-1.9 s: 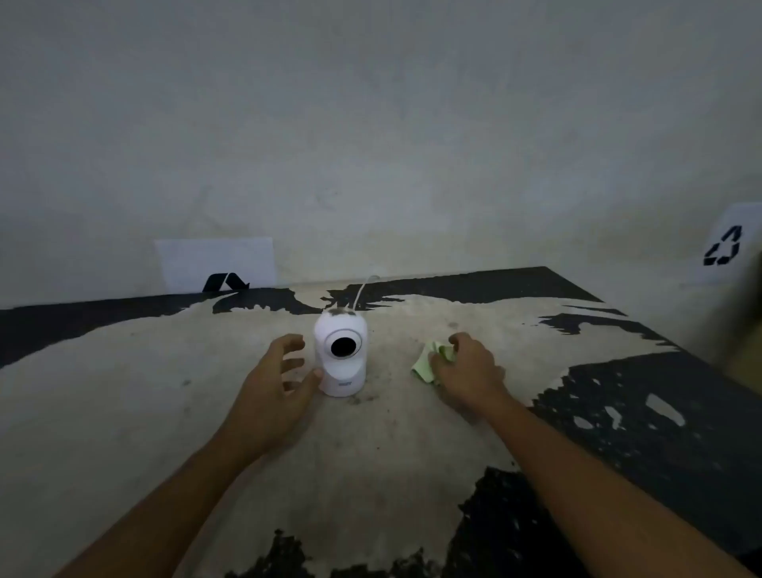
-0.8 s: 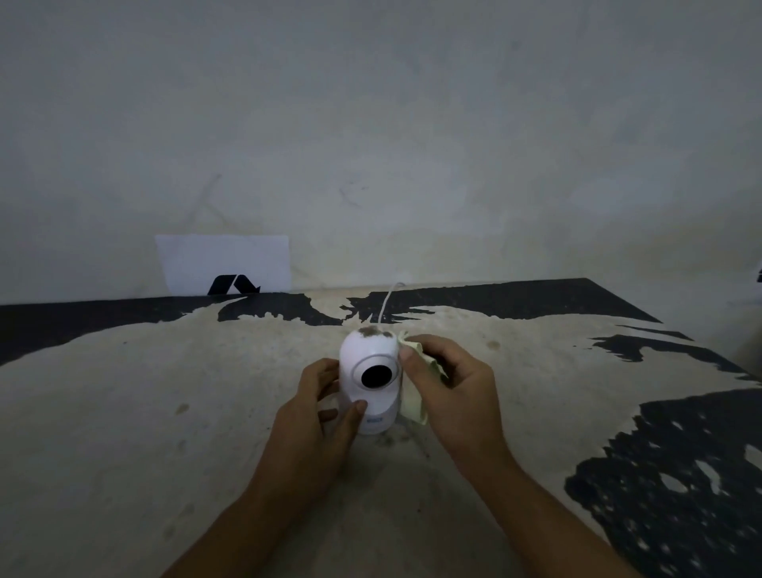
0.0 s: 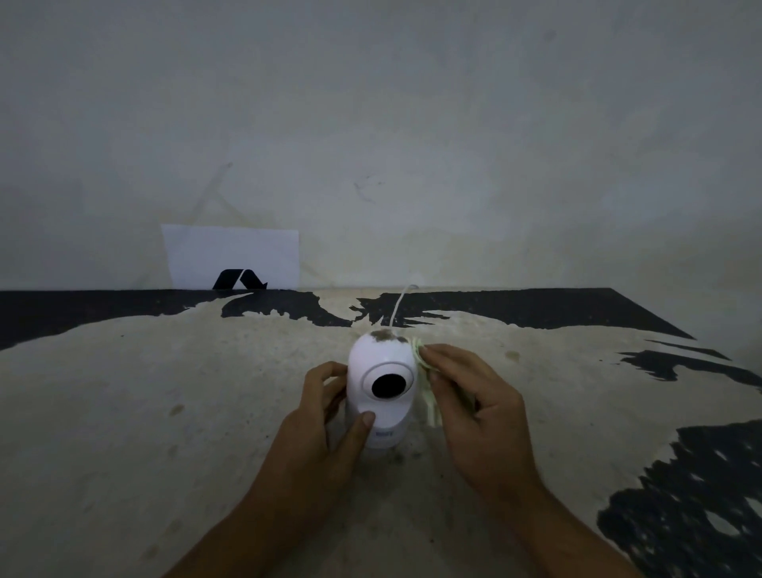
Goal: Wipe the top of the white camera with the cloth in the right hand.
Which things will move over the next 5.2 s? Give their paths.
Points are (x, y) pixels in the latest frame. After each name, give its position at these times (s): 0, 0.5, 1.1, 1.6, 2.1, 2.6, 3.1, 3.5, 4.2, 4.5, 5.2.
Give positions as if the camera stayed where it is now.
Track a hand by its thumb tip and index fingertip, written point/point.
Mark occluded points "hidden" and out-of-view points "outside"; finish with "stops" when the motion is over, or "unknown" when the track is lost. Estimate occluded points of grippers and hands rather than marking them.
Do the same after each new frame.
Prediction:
light green cloth: (425, 379) (417, 370) (416, 362) (419, 366) (417, 362) (431, 359) (414, 352) (417, 351) (420, 357) (429, 362) hidden
right hand: (439, 374)/(428, 343) (434, 381)/(420, 345) (437, 375)/(423, 343) (432, 381)/(419, 346) (438, 369)/(416, 345) (444, 358)/(420, 334) (434, 363)/(419, 340) (434, 355)/(414, 334) (436, 358)/(420, 332) (442, 359)/(426, 332) (404, 393)/(394, 360)

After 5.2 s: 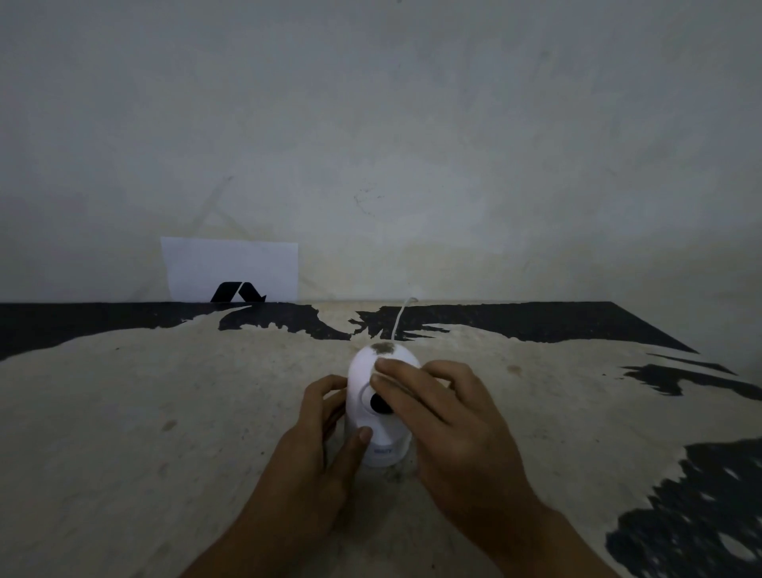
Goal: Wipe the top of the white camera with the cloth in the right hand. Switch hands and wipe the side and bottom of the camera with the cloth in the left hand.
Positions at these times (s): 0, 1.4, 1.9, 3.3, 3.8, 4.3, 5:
light green cloth: hidden (429, 374) (428, 374) (419, 435) (417, 458) (401, 502) (376, 434)
left hand: (377, 427)/(354, 373) (377, 428)/(358, 375) (376, 428)/(357, 375) (376, 431)/(359, 382) (375, 432)/(359, 378) (374, 430)/(359, 381) (369, 422)/(371, 392)
right hand: (404, 407)/(393, 373) (443, 387)/(422, 354) (438, 379)/(425, 351) (418, 405)/(423, 401) (411, 423)/(420, 426) (391, 455)/(398, 456) (396, 418)/(384, 400)

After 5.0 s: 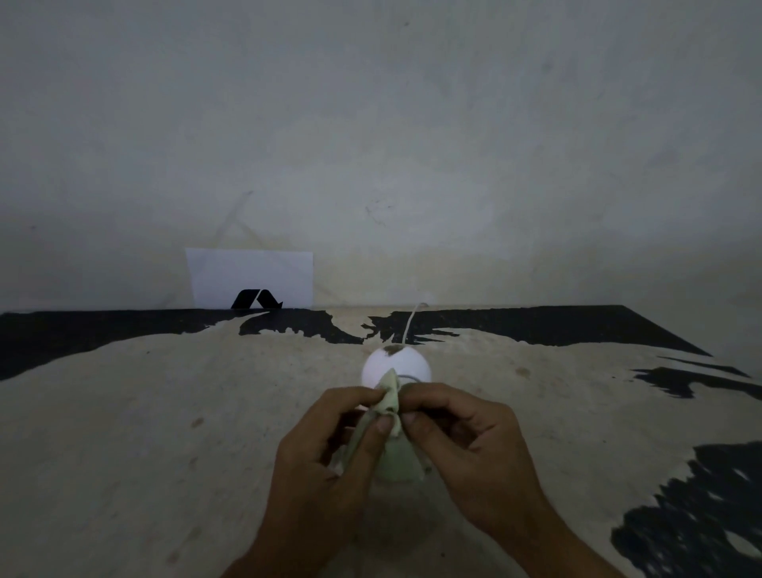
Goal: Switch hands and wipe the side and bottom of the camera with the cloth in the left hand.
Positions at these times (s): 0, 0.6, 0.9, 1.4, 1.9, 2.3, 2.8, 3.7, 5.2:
light green cloth: (388, 429) (364, 375) (365, 377) (363, 383) (363, 378) (357, 374) (356, 367) (341, 367) (354, 380)
left hand: (382, 417)/(383, 390) (396, 372)/(379, 361) (398, 373)/(385, 352) (399, 377)/(388, 354) (392, 359)/(391, 342) (379, 352)/(389, 339) (366, 347)/(379, 338) stops
right hand: (407, 415)/(395, 397) (415, 391)/(415, 355) (412, 394)/(416, 354) stops

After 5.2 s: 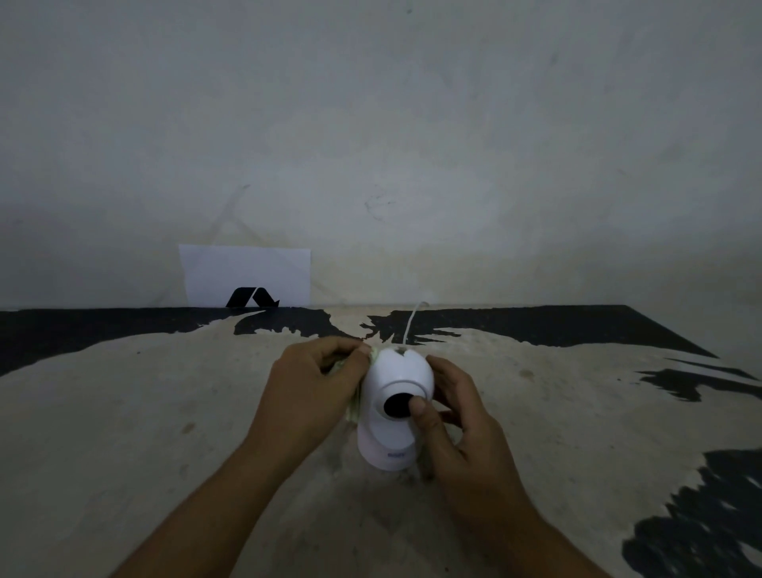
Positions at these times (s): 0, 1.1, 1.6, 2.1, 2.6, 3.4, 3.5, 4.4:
light green cloth: (354, 384) (397, 380) (404, 373) (417, 379) (424, 375) (401, 356) (413, 366) (351, 373)
left hand: (368, 348)/(376, 339) (412, 390)/(417, 355) (408, 383)/(421, 354) (422, 394)/(439, 370) (424, 401)/(439, 379) (410, 351)/(419, 341) (427, 362)/(444, 347) (393, 331)/(394, 348)
right hand: (412, 402)/(422, 356) (416, 402)/(419, 359) (394, 425)/(419, 357) (396, 451)/(421, 361) (397, 449)/(419, 377) (399, 444)/(418, 370) (399, 443)/(420, 371) (403, 440)/(399, 407)

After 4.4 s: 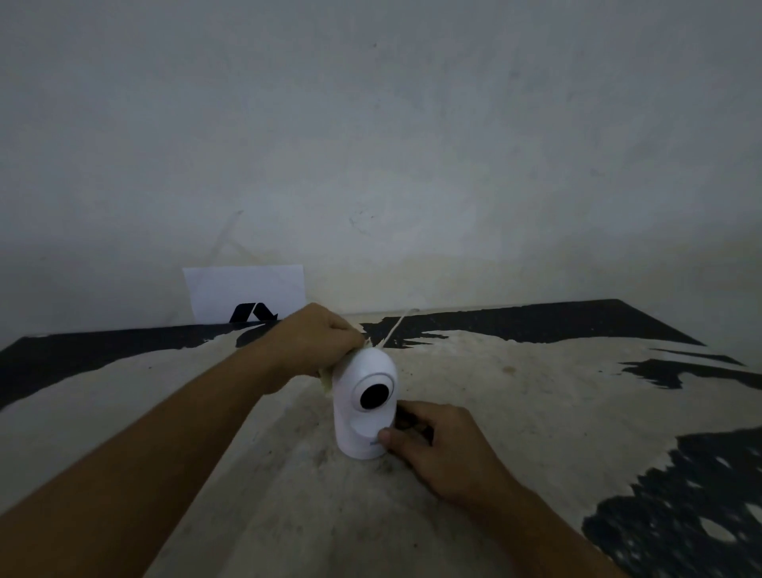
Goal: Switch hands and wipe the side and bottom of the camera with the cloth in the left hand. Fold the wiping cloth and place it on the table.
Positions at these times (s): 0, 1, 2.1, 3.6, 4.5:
light green cloth: (330, 374) (327, 408) (376, 368) (493, 440) (493, 410)
left hand: (366, 335)/(369, 350) (334, 396)/(346, 378) (387, 363)/(399, 346) (490, 405)/(489, 409) (488, 421)/(478, 403)
right hand: (378, 433)/(377, 404) (365, 456)/(389, 385) (367, 455)/(389, 398) (510, 422)/(490, 411) (510, 391)/(497, 386)

